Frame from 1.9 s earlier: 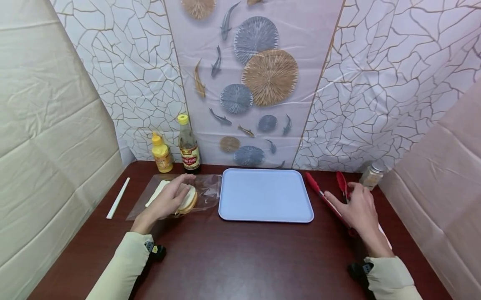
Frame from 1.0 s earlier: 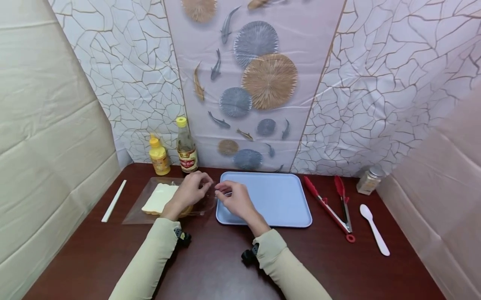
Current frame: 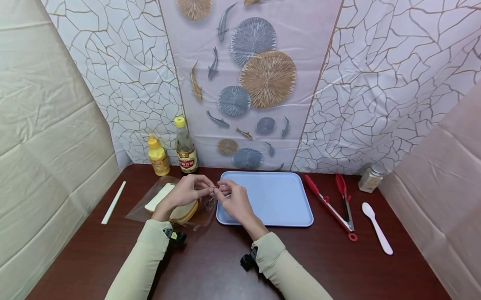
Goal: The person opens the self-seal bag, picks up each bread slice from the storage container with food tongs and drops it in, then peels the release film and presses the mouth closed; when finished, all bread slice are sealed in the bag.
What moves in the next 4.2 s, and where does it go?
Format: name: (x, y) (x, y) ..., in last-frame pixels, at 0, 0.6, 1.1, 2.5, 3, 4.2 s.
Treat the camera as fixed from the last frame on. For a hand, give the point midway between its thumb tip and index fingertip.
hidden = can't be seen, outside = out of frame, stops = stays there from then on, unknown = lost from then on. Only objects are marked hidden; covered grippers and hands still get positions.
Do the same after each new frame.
right hand: (221, 187) (220, 191) (222, 195) (223, 191) (224, 194) (283, 230)

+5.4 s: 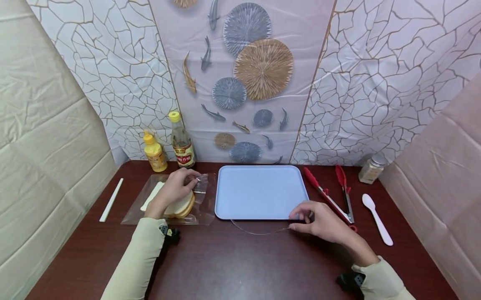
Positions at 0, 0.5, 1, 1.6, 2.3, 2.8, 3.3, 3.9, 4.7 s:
clear self-seal bag with bread slices: (170, 199) (178, 195) (179, 192) (182, 190) (185, 187) (208, 174) (259, 172) (272, 177) (271, 179)
left hand: (204, 178) (199, 168) (196, 162) (194, 157) (195, 156) (197, 147) (237, 143) (250, 147) (240, 143)
right hand: (295, 220) (271, 203) (208, 212) (215, 202) (221, 196) (238, 171) (299, 147) (314, 148) (321, 146)

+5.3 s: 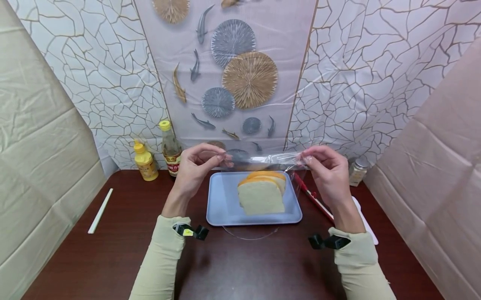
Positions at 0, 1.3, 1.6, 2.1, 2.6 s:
clear self-seal bag with bread slices: (262, 187) (259, 191) (256, 187) (234, 188) (183, 203)
left hand: (228, 155) (230, 159) (227, 158) (203, 156) (148, 163)
right hand: (308, 156) (306, 158) (302, 160) (277, 159) (229, 165)

